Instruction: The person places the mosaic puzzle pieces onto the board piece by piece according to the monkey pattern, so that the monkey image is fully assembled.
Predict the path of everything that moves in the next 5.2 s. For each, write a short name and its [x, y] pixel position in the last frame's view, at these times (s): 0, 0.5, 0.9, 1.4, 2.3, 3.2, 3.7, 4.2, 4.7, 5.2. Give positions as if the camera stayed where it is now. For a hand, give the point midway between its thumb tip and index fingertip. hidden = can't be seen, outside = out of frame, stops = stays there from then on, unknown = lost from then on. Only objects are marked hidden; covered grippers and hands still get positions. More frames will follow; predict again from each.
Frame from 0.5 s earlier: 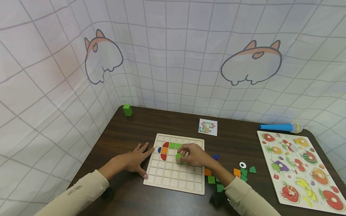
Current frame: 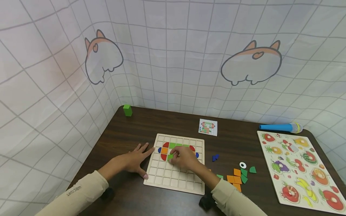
orange square tile: [208, 172] [208, 172] [208, 172] [208, 172] [208, 172] [209, 170] [210, 169] [211, 169] [211, 168] [207, 161]
right hand: [170, 156] [170, 157] [170, 156] [174, 151] [212, 164] [205, 167] [206, 166] [205, 165] [206, 165] [201, 161]

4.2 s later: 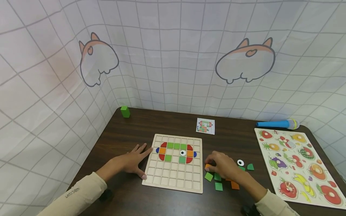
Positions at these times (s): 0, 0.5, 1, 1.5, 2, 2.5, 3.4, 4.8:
orange square tile: [208, 167] [208, 167] [204, 160] [186, 161] [172, 164] [167, 165] stops
right hand: [203, 164] [204, 164] [198, 160] [184, 160] [172, 164] [166, 164] [168, 163] [228, 164]

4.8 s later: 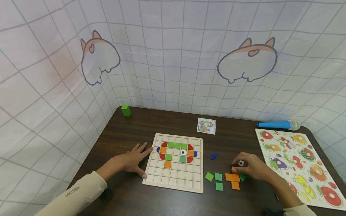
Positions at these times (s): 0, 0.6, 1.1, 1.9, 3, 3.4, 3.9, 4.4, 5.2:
orange square tile: [235, 169] [233, 167] [234, 166] [234, 166] [198, 160] [182, 165] [176, 166] stops
right hand: [229, 165] [228, 162] [228, 163] [228, 163] [193, 160] [180, 164] [175, 165] [174, 164] [176, 160]

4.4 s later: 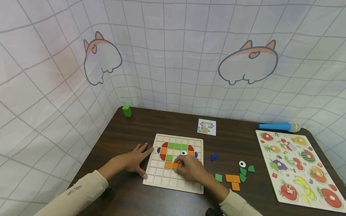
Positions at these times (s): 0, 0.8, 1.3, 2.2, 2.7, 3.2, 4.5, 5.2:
orange square tile: [229, 178] [229, 178] [229, 178] [228, 175] [228, 176] [230, 175] [186, 175] [175, 173]
right hand: [174, 165] [177, 161] [206, 162] [221, 172] [222, 172] [222, 173] [184, 172] [175, 173]

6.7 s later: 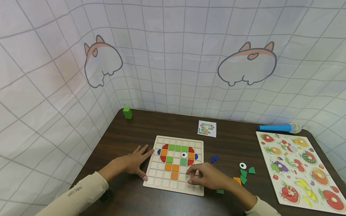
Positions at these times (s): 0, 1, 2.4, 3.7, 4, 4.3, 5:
orange square tile: hidden [236, 188] [231, 186] [176, 181] [173, 182] stops
right hand: [186, 176] [230, 184] [223, 182] [175, 180] [172, 181] stops

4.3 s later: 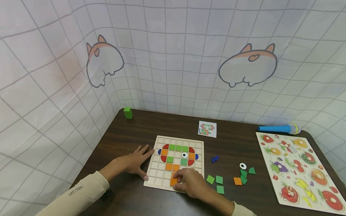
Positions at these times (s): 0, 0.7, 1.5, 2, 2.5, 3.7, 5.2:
teal green square tile: [219, 179] [219, 179] [219, 179] [219, 179] [220, 179] [208, 172] [171, 173]
right hand: [173, 181] [173, 181] [206, 173] [214, 175] [214, 175] [202, 170] [170, 171]

